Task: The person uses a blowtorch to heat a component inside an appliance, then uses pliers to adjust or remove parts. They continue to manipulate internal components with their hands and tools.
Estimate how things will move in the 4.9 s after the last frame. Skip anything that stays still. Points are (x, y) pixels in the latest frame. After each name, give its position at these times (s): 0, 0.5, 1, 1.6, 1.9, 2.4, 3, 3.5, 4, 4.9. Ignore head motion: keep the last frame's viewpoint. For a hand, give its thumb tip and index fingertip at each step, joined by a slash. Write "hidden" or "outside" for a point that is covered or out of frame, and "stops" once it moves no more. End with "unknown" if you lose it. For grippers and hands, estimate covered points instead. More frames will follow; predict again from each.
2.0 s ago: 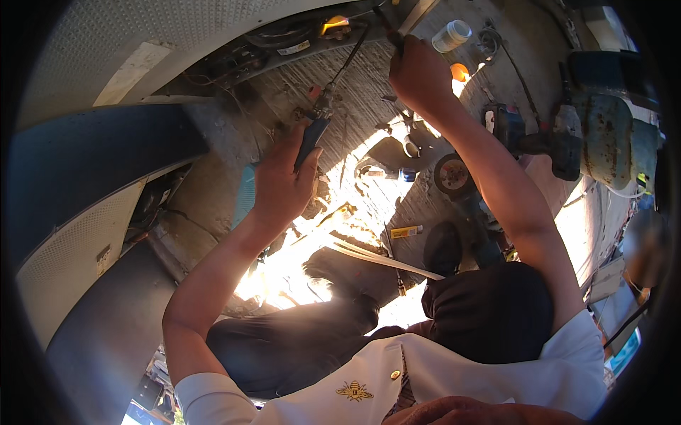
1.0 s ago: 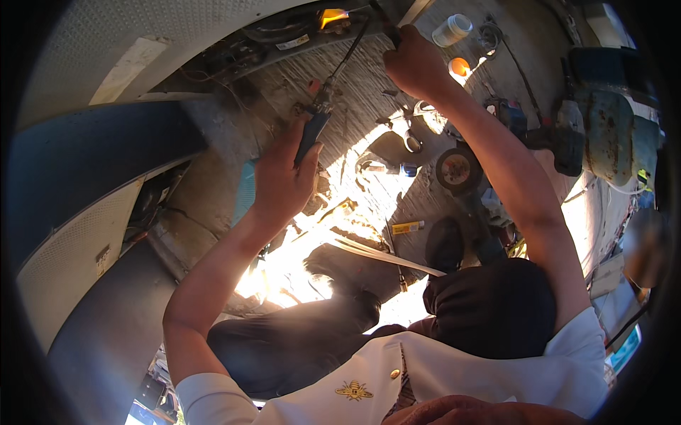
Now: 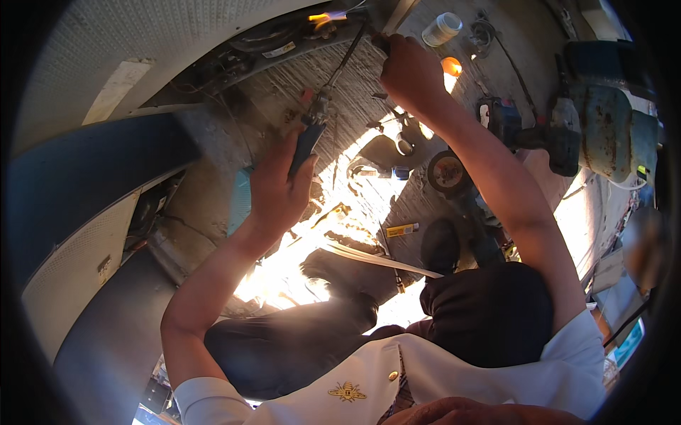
gas blowtorch with blue handle: (318, 109) (318, 123) (329, 128) (328, 125) (325, 123) (326, 123) (325, 113) (327, 107) (327, 106) (319, 100)
red and black pliers: (381, 44) (369, 88) (342, 53) (336, 48) (335, 48) (340, 50) (386, 33) stops
left hand: (312, 158)/(301, 127) (312, 177)/(300, 144) (321, 187)/(310, 154) (320, 184)/(310, 150) (318, 182)/(307, 147) (319, 180)/(309, 146) (318, 168)/(308, 138) (321, 161)/(311, 133) (321, 159)/(311, 130) (316, 150)/(307, 120)
right hand: (392, 60)/(388, 46) (363, 111)/(362, 106) (346, 78)/(348, 65) (334, 76)/(337, 63) (326, 75)/(334, 59) (332, 75)/(333, 60) (392, 53)/(397, 48) (395, 47)/(409, 46) (399, 50)/(402, 33) (398, 53)/(396, 28)

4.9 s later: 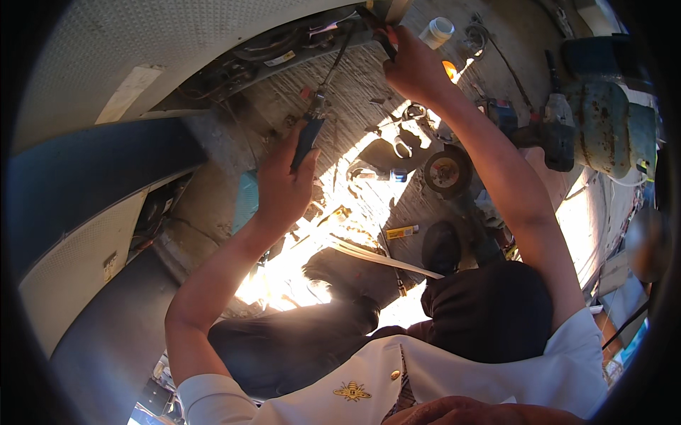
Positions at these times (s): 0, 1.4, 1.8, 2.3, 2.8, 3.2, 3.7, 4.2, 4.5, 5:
red and black pliers: (383, 36) (383, 34) (384, 34) (384, 34) (384, 33) (384, 33) (392, 36) (391, 14) stops
right hand: (393, 59)/(391, 34) (395, 61)/(395, 38) (395, 60)/(395, 36) (395, 59)/(395, 35) (395, 60)/(394, 34) (393, 60)/(395, 35) (396, 55)/(400, 60) (385, 34)/(393, 42) (381, 31)/(391, 42) (384, 36)/(399, 51)

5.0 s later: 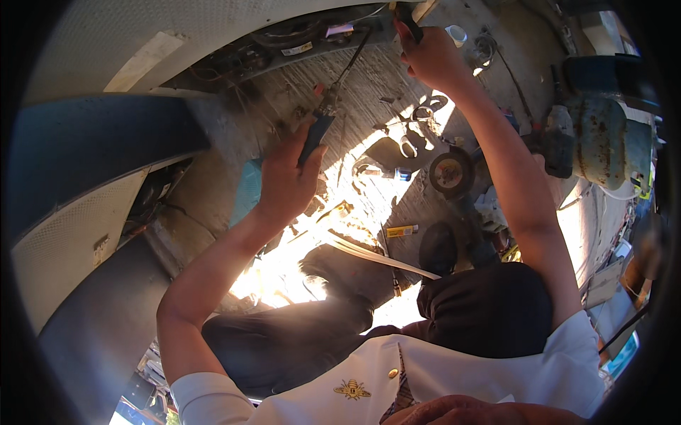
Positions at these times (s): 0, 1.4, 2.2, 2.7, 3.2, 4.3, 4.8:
gas blowtorch with blue handle: (329, 100) (328, 98) (402, 128) (520, 135) (550, 162) (533, 170) (528, 174)
red and black pliers: (404, 17) (405, 20) (378, 105) (378, 105) (378, 105) hidden hidden
left hand: (323, 150)/(314, 122) (323, 149)/(313, 121) (387, 180)/(382, 144) (433, 195)/(432, 160) (328, 151)/(315, 148) (469, 53)/(467, 51) (469, 48)/(462, 46)
right hand: (400, 38)/(412, 54) (400, 43)/(408, 55) (385, 160)/(378, 171) (517, 154)/(501, 155) (541, 184)/(535, 174) (527, 189)/(523, 182) (522, 194)/(518, 189)

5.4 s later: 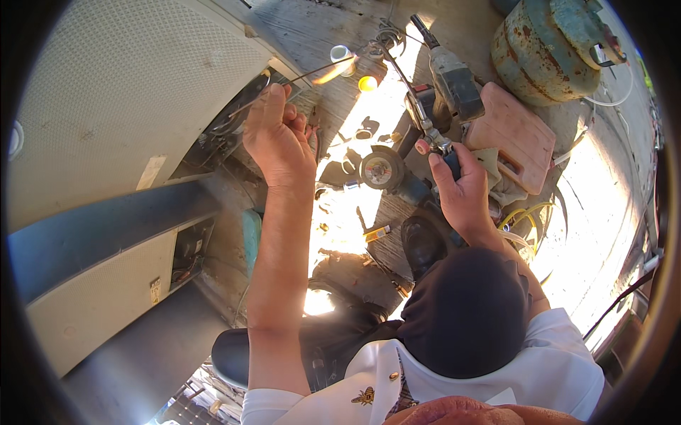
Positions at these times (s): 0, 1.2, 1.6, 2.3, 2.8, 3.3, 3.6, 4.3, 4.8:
gas blowtorch with blue handle: (433, 135) (468, 126) (479, 125) (504, 120) (503, 121) (505, 123) (508, 128) (396, 126) (315, 103)
thin brazing rod: (295, 80) hidden hidden hidden hidden (314, 65) (305, 65) (242, 131) (224, 140)
left hand: (275, 86)/(276, 86) (335, 51)/(332, 48) (334, 52)/(330, 49) (333, 50)/(329, 49) (330, 53)/(326, 51) (323, 58)/(320, 55) (315, 59)/(313, 57) (231, 146)/(232, 142) (221, 151)/(222, 149)
right hand: (433, 157)/(432, 155) (457, 146)/(459, 133) (467, 143)/(467, 131) (486, 139)/(482, 127) (486, 142)/(480, 129) (487, 144)/(482, 129) (489, 150)/(486, 133) (398, 147)/(402, 139) (321, 117)/(337, 123)

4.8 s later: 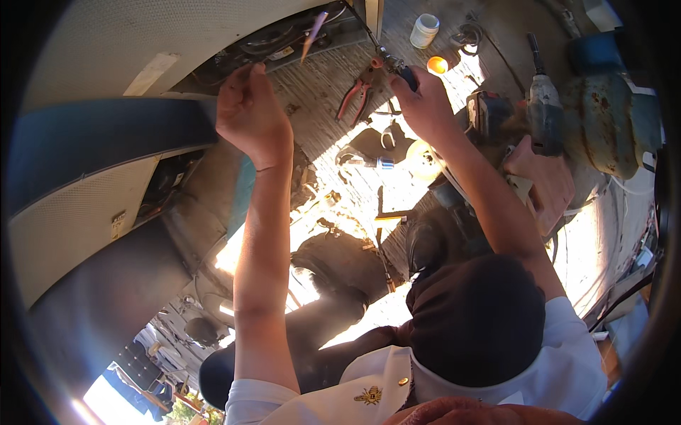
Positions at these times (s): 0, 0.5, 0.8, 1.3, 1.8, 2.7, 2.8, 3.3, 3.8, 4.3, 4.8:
gas blowtorch with blue handle: (389, 60) (374, 62) (370, 66) (367, 67) (366, 71) (363, 76) stops
thin brazing rod: (268, 57) (276, 49) (281, 45) (281, 39) (281, 38) (283, 37) (283, 38) (280, 38) (281, 39) (281, 38) hidden
left hand: (259, 69)/(259, 68) (264, 60)/(263, 59) (263, 54)/(266, 53) (264, 49)/(266, 49) stops
right hand: (392, 77)/(403, 91) (375, 81)/(381, 93) (371, 85)/(378, 95) (372, 89)/(377, 92) (370, 90)/(373, 90) (365, 95)/(371, 101) stops

